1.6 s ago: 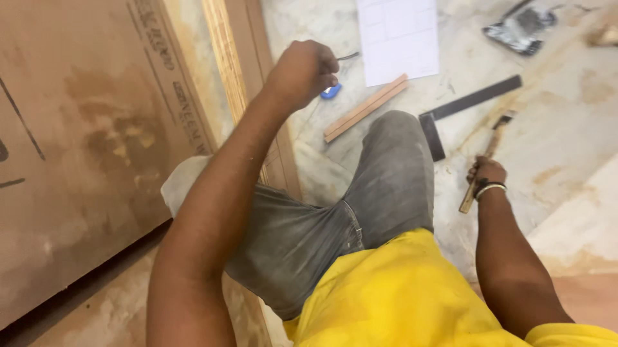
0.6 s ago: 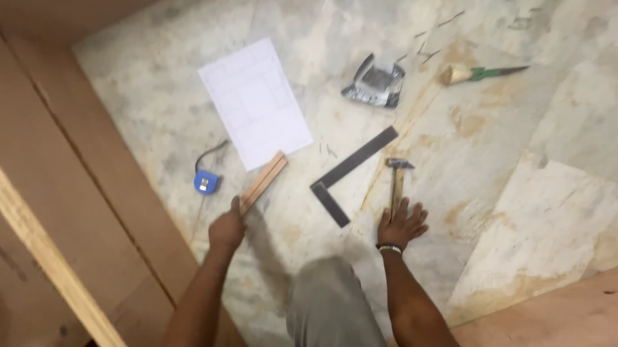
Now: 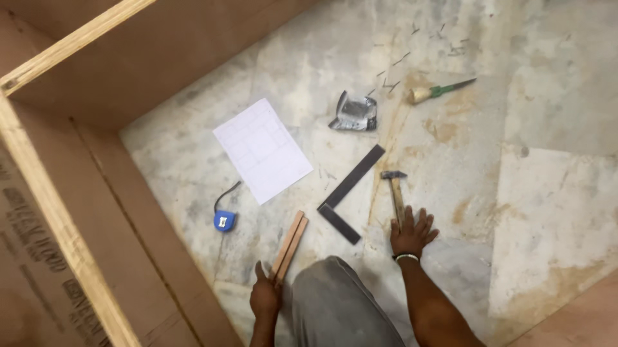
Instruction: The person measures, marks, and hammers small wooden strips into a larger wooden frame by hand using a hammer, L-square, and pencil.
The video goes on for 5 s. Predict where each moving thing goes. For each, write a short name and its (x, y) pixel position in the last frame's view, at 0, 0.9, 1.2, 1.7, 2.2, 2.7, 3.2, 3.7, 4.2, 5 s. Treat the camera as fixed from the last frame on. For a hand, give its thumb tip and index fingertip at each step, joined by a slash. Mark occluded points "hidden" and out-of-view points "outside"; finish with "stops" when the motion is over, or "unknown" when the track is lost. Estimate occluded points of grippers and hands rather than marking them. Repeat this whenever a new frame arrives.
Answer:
wooden-handled hammer: (397, 200) (379, 218) (355, 221) (325, 225) (314, 232) (173, 301) (138, 307) (141, 308) (146, 305) (281, 255)
small wooden strip: (285, 246) (290, 237) (290, 219) stops
left hand: (277, 286)/(259, 268) (285, 282)/(273, 284) (270, 262)/(268, 263) (256, 248)/(254, 246) (257, 244)/(253, 242) (260, 245)/(258, 243) (259, 248)/(256, 245) (261, 246)/(258, 244) (258, 247)/(255, 245) (265, 252)/(257, 245)
right hand: (392, 222)/(409, 207) (391, 223)/(407, 209) (392, 228)/(409, 216) (392, 225)/(408, 213) (398, 223)/(408, 215) (316, 277)/(319, 274) (299, 278)/(297, 265) (295, 275)/(293, 252) (295, 274)/(289, 253) (376, 248)/(381, 233)

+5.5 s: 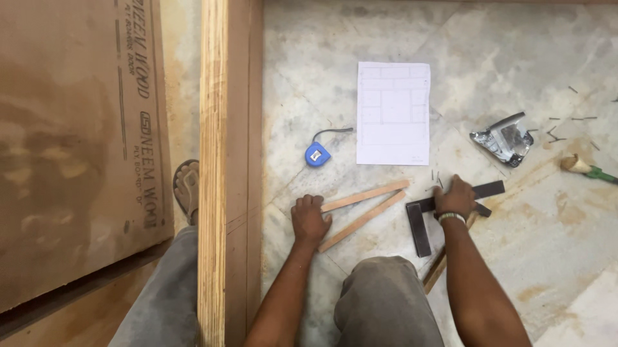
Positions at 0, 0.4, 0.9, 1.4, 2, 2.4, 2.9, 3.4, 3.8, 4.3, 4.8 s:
wooden-handled hammer: (446, 251) (446, 251) (446, 251) (457, 231) (458, 231) (418, 215) (392, 205) (398, 207) (390, 204) (400, 207) (404, 209)
small wooden strip: (362, 196) (359, 198) (349, 200) stops
small metal nail: (440, 182) (431, 183) (377, 226) (387, 193) (385, 191) stops
left hand: (327, 215)/(322, 201) (323, 213)/(321, 204) (375, 228)/(373, 218) (384, 196)/(384, 194) (384, 193)/(385, 190) (384, 193)/(386, 189) (382, 193)/(384, 190) (384, 194)/(384, 190) (384, 192)/(384, 189) (382, 198)/(378, 187) (380, 197)/(377, 187)
right hand: (437, 190)/(454, 179) (434, 187)/(436, 186) (381, 224)/(382, 225) (458, 238)/(478, 242) (459, 239)/(472, 239) (434, 237)/(430, 230) (399, 234)/(408, 219) (402, 237)/(412, 217) (401, 235)/(410, 213) (406, 238)/(410, 221) (409, 236)/(414, 218)

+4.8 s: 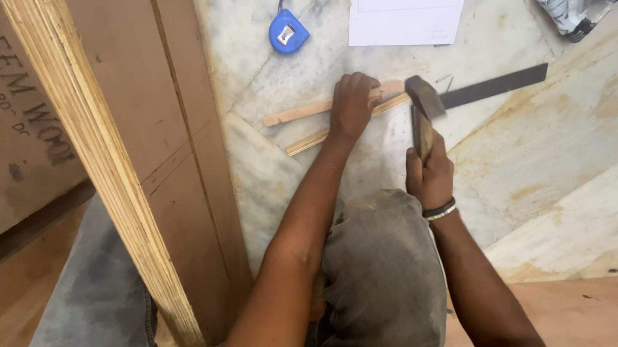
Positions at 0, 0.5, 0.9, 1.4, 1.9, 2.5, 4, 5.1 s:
wooden-handled hammer: (424, 143) (474, 174) (490, 171) (492, 182) (482, 176) outside (231, 210) (220, 215)
small wooden strip: (332, 104) (336, 107) (334, 92) outside outside (188, 94) (178, 170) (183, 158)
left hand: (379, 97)/(376, 83) (369, 109)/(368, 90) (322, 113)/(323, 101) (59, 10)/outside (78, 18)/(39, 47) (208, 151)/(173, 108) (209, 167)/(209, 146) (201, 167)/(201, 145)
right hand: (412, 152)/(421, 128) (459, 167)/(476, 159) (464, 169)/(489, 162) (455, 176)/(482, 171) (451, 175)/(475, 167) (381, 313)/(363, 302) (176, 191)/(198, 201) (166, 199)/(189, 202)

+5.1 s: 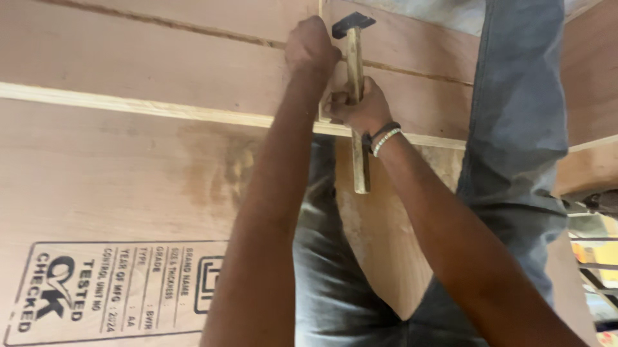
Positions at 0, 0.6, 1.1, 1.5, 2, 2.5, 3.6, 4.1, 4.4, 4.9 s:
wooden-handled hammer: (356, 96) (339, 92) (338, 91) (345, 97) (354, 92) (354, 98) (356, 96) stops
left hand: (335, 53)/(321, 40) (344, 65)/(327, 57) (325, 51)/(304, 53) (329, 55)/(309, 46) (343, 54)/(320, 46) (339, 59)/(318, 50) (341, 59)/(319, 47) stops
right hand: (330, 106)/(345, 91) (316, 106)/(341, 91) (314, 105)/(338, 95) (320, 103)/(332, 89) (327, 103)/(345, 88) (327, 108)/(343, 92) (327, 105)/(344, 91) stops

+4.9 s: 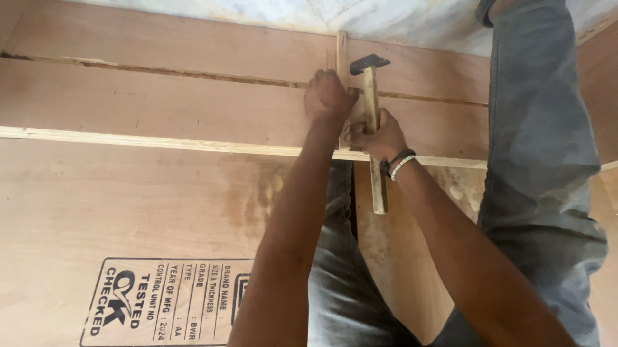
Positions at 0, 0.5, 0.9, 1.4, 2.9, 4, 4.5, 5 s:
wooden-handled hammer: (374, 127) (374, 127) (373, 126) (376, 129) (375, 125) (376, 123) (375, 124) (432, 88)
right hand: (349, 136)/(360, 121) (349, 137)/(361, 122) (348, 137)/(359, 121) (351, 138)/(365, 125) (351, 134)/(363, 118) (352, 134)/(362, 120) (352, 134)/(363, 120) (411, 122)/(415, 118)

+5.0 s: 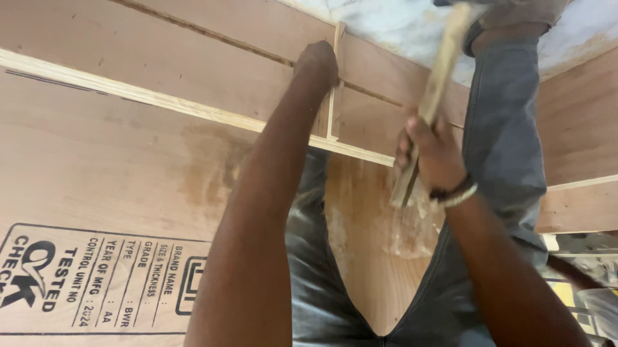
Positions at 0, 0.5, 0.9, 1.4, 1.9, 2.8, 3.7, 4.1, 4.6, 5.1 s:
wooden-handled hammer: (432, 96) (393, 169) (395, 166) (393, 165) (389, 194) (380, 178) (364, 195) (364, 191) (375, 195) (367, 185)
left hand: (336, 82)/(326, 66) (340, 81)/(325, 63) (338, 83)/(327, 73) (341, 84)/(327, 74) (339, 80)/(328, 76) (336, 82)/(331, 86) stops
right hand: (406, 125)/(409, 122) (400, 202)/(403, 181) (416, 178)/(408, 159) (411, 180)/(405, 159) (388, 202)/(378, 208) (377, 208)/(375, 210) (380, 221)/(382, 206) (378, 217)/(383, 203) (374, 198)/(366, 205) (369, 189)/(360, 194)

